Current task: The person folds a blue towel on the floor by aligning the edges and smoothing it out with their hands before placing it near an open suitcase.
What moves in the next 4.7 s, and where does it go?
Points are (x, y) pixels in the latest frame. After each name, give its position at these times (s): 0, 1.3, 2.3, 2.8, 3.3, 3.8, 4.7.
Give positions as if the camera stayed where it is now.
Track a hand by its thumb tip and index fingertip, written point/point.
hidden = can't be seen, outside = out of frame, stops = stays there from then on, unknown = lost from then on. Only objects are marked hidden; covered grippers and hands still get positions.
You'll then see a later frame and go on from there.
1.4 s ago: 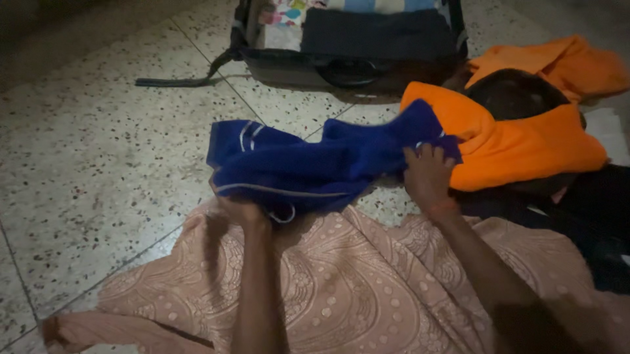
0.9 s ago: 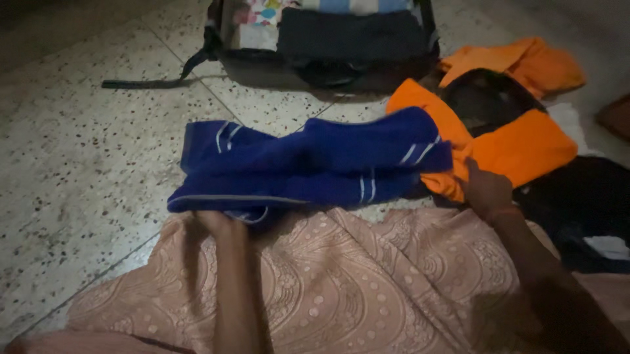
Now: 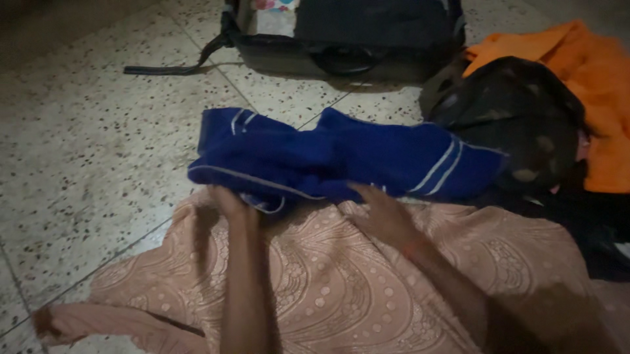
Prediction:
blue towel with white stripes: (340, 160) (305, 53) (335, 131) (334, 133) (337, 131) (336, 133) (338, 138)
left hand: (213, 170)/(220, 158) (132, 78)/(144, 46) (285, 166)/(268, 146) (286, 165)/(286, 156) (320, 181)/(321, 178) (205, 174)/(197, 168) (318, 195)/(323, 191)
right hand: (347, 215)/(351, 182) (504, 45)/(499, 20) (396, 199)/(390, 182) (341, 210)/(343, 184) (342, 206)/(339, 178) (406, 166)/(407, 157) (334, 222)/(323, 190)

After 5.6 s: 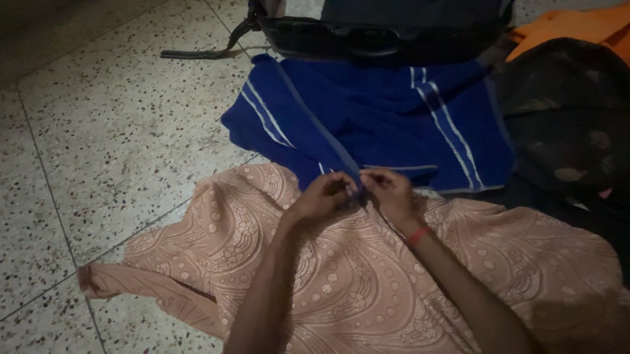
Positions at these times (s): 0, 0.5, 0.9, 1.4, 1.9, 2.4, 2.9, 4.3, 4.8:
left hand: (355, 193)/(361, 193) (351, 182)/(349, 170) (353, 179)/(355, 177) (349, 184)/(351, 182) (348, 176)/(343, 168) (352, 179)/(357, 161) (348, 170)/(359, 169) (282, 152)/(280, 142) (261, 156)/(266, 146)
right hand: (363, 177)/(360, 170) (377, 170)/(376, 159) (365, 180)/(362, 169) (364, 177)/(361, 167) (367, 172)/(364, 163) (367, 177)/(372, 156) (354, 192)/(354, 171) (355, 199)/(355, 171) (347, 198)/(348, 192)

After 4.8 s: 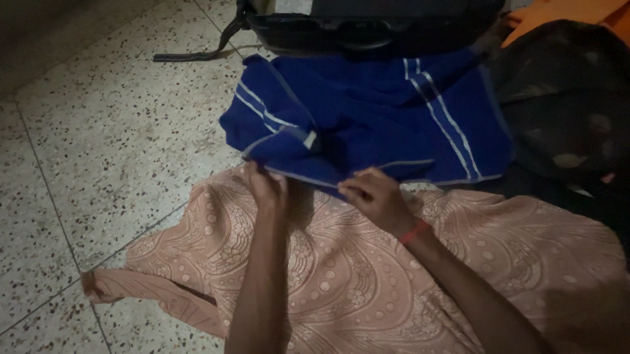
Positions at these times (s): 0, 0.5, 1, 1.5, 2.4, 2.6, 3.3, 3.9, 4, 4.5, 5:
left hand: (254, 155)/(260, 145) (271, 168)/(271, 149) (301, 160)/(300, 142) (350, 184)/(346, 154) (300, 163)/(296, 146) (336, 178)/(332, 160) (302, 158)/(300, 145) (231, 161)/(222, 164) (232, 163)/(220, 168) (276, 161)/(255, 149) (307, 155)/(301, 150)
right hand: (341, 194)/(342, 187) (348, 194)/(348, 187) (349, 194)/(348, 186) (354, 189)/(351, 184) (369, 176)/(366, 169) (355, 189)/(349, 178) (380, 170)/(382, 163) (360, 187)/(365, 181) (370, 176)/(370, 168) (407, 152)/(402, 141) (358, 180)/(350, 171)

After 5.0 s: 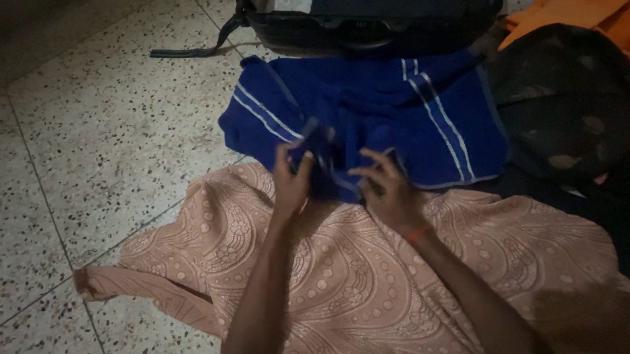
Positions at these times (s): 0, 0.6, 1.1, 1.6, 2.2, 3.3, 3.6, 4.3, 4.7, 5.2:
blue towel with white stripes: (364, 120) (363, 119) (358, 119) (358, 120) (339, 119) (340, 119) (340, 116) (338, 117) (339, 117) (330, 121)
left hand: (306, 154)/(300, 149) (358, 189)/(349, 156) (317, 169)/(322, 157) (321, 172)/(334, 163) (341, 166)/(336, 166) (363, 200)/(371, 177) (361, 185)/(359, 175) (350, 173)/(360, 158) (350, 182)/(358, 167) (298, 148)/(308, 145)
right hand: (357, 180)/(349, 170) (367, 183)/(371, 166) (397, 158)/(400, 149) (489, 147)/(519, 136) (383, 162)/(380, 156) (368, 167)/(373, 147) (368, 168)/(377, 146) (363, 177)/(367, 158) (363, 177)/(370, 160) (339, 206)/(346, 178)

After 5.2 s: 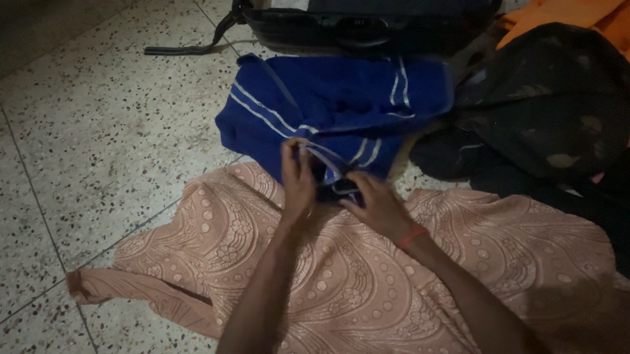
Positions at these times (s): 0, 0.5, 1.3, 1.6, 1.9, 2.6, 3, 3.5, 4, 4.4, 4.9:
blue towel with white stripes: (333, 118) (329, 118) (330, 118) (326, 119) (327, 121) (331, 126) (332, 129) (327, 126) (325, 133) (329, 128) (369, 96)
left hand: (301, 145)/(310, 142) (262, 139)/(264, 127) (225, 151)/(228, 144) (245, 145)/(241, 148) (250, 160)/(246, 154) (314, 167)/(289, 154) (298, 157)/(295, 150) (263, 146)/(277, 137) (244, 153)/(261, 139) (264, 148)/(279, 143) (292, 141)/(292, 139)
right hand: (341, 204)/(348, 176) (373, 185)/(367, 165) (425, 156)/(433, 138) (391, 165)/(400, 144) (393, 172)/(409, 148) (378, 181)/(393, 143) (375, 184)/(396, 142) (375, 182)/(386, 149) (395, 168)/(400, 162) (392, 110)/(388, 100) (464, 128)/(459, 97)

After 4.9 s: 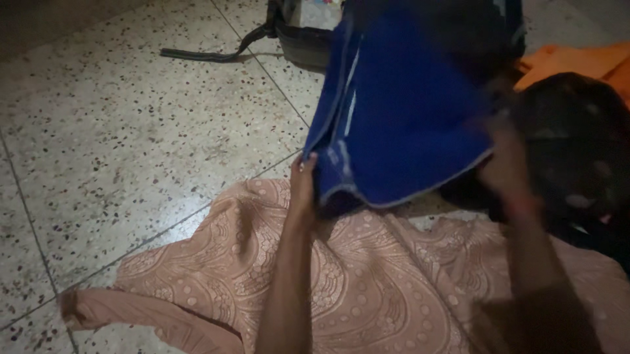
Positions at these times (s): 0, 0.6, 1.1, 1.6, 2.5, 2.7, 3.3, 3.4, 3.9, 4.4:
blue towel with white stripes: (394, 118) (393, 123) (391, 124) (388, 126) (389, 127) (396, 128) stops
left hand: (314, 157)/(309, 154) (341, 173)/(311, 144) (329, 170)/(300, 141) (291, 165)/(279, 161) (327, 179)/(314, 152) (306, 167)/(303, 155) (295, 168)/(294, 155) (314, 172)/(317, 160) (331, 173)/(329, 156) (323, 165)/(316, 155)
right hand: (482, 157)/(479, 127) (440, 192)/(444, 176) (398, 203)/(393, 183) (422, 194)/(417, 181) (411, 195)/(402, 183) (436, 182)/(427, 180) (405, 193)/(405, 183) (394, 203)/(388, 192) (383, 219)/(375, 193) (387, 209)/(380, 197)

